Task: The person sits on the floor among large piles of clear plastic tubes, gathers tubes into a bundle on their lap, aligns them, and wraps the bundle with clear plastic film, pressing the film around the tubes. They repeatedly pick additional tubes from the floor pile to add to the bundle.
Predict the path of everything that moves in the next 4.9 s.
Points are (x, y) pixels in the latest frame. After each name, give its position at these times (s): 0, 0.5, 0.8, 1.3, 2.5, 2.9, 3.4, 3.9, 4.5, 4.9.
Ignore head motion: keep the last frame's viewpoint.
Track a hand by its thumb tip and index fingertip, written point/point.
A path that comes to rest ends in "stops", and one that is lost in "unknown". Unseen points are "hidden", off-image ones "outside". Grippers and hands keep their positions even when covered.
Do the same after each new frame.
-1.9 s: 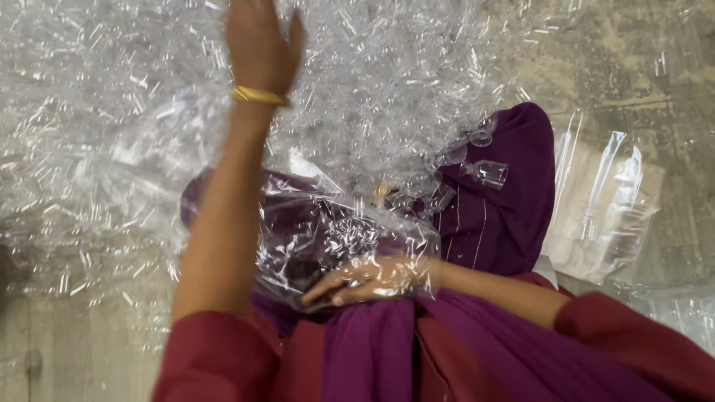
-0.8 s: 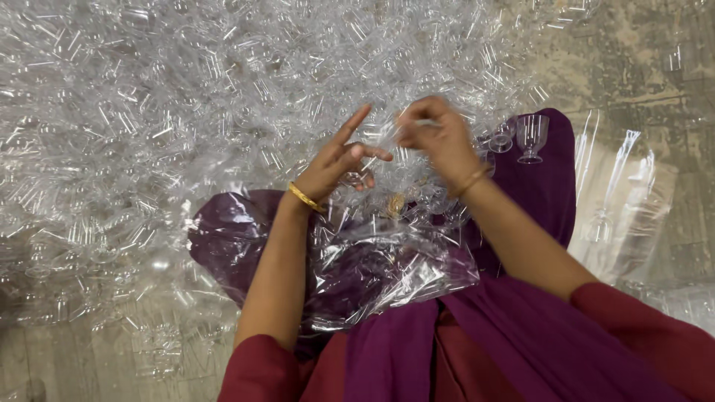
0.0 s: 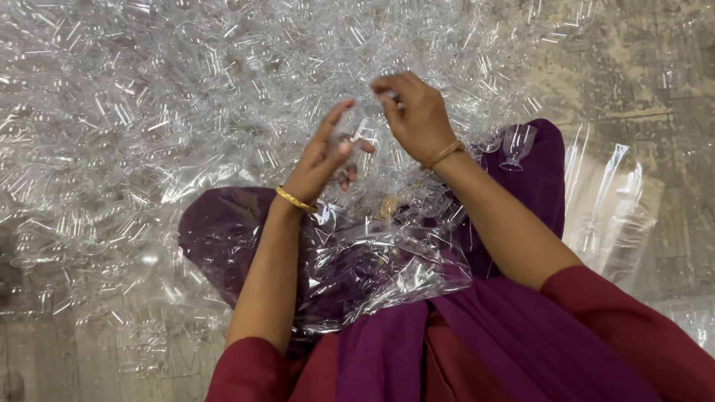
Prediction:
long stack of clear plastic cups: (355, 143) (353, 136) (340, 125) (334, 108) (358, 109) (349, 91) (365, 106) (352, 87) (354, 76) (258, 39)
left hand: (354, 145)/(349, 101) (346, 144)/(345, 97) (333, 142)/(324, 86) (332, 140)/(321, 111) (342, 160)/(334, 113) (332, 145)/(319, 104) (336, 155)/(329, 113) (323, 149)/(313, 108) (325, 145)/(312, 106) (328, 101)/(298, 68)
right hand: (379, 109)/(372, 99) (390, 89)/(381, 79) (410, 86)/(398, 71) (434, 105)/(434, 69) (420, 81)/(392, 57) (430, 117)/(424, 105) (423, 79)/(416, 78) (439, 34)/(436, 32) (418, 41)/(418, 41) (392, 94)/(395, 75)

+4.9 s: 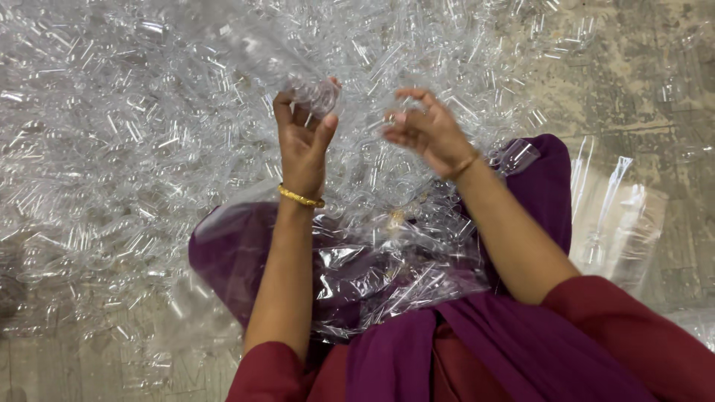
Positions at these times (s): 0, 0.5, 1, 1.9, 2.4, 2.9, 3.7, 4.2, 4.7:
clear plastic bag: (346, 270) (346, 270) (346, 270) (346, 270) (346, 270) (346, 270) (288, 234) (280, 166) (309, 108)
long stack of clear plastic cups: (268, 58) (285, 44) (303, 39) (413, 60) (436, 64) (449, 55) (567, 56) (524, 76) (445, 128)
left hand: (337, 117)/(307, 84) (344, 105)/(310, 75) (344, 87)/(314, 60) (403, 143)/(386, 69) (406, 155)/(406, 82) (394, 153)/(400, 81) (445, 187)/(454, 175) (369, 50)/(362, 46) (464, 68)/(497, 38)
right hand: (399, 108)/(401, 90) (401, 126)/(395, 104) (412, 126)/(422, 94) (421, 142)/(420, 119) (446, 101)/(459, 52) (479, 53)/outside (533, 133)/(557, 93) (544, 147)/(559, 106) (509, 141)/(495, 105)

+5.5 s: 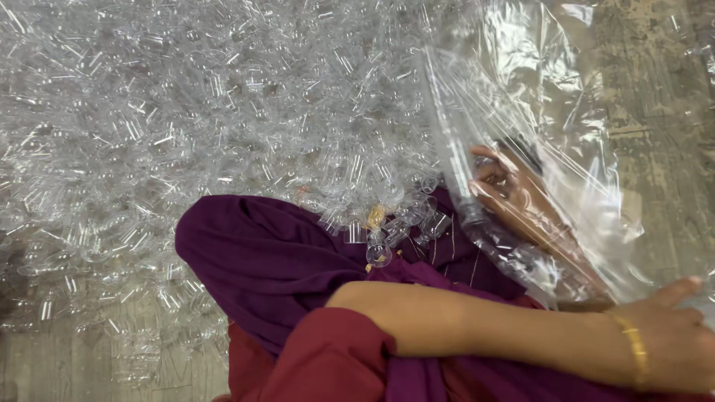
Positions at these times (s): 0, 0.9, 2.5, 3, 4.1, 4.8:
clear plastic bag: (536, 168) (542, 229) (465, 224) stops
long stack of clear plastic cups: (458, 156) (504, 229) (450, 249) stops
stack of clear plastic cups: hidden hidden (275, 120) (303, 130) (294, 121) (298, 104)
left hand: (699, 382)/(694, 369) (366, 137)/(400, 135) (296, 132)/(276, 112) (306, 143)/(293, 142) (305, 132)/(288, 109) (302, 131)/(283, 111)
right hand: (479, 173)/(472, 154) (553, 263)/(533, 226) (614, 194)/(629, 178) (410, 86)/(406, 83) (354, 89)/(348, 70) (369, 84)/(371, 66)

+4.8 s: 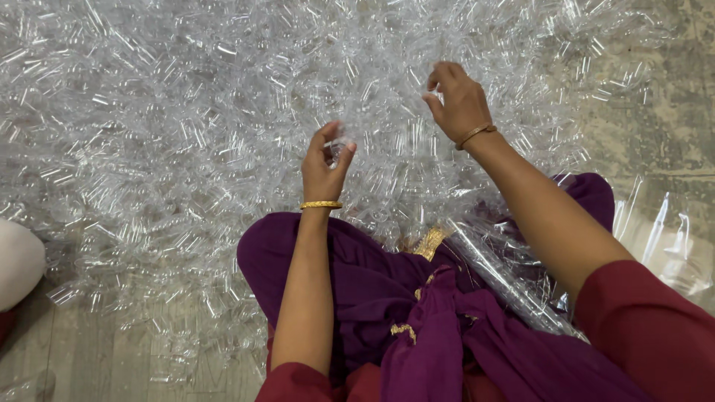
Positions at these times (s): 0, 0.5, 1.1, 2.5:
stack of clear plastic cups: (352, 117) (352, 115) (372, 113) (341, 81)
left hand: (354, 144)/(336, 123) (355, 148)/(334, 126) (358, 162)/(341, 128) (343, 143)/(324, 116)
right hand: (422, 100)/(428, 83) (403, 110)/(407, 104) (416, 84)/(412, 70) (463, 79)/(454, 50)

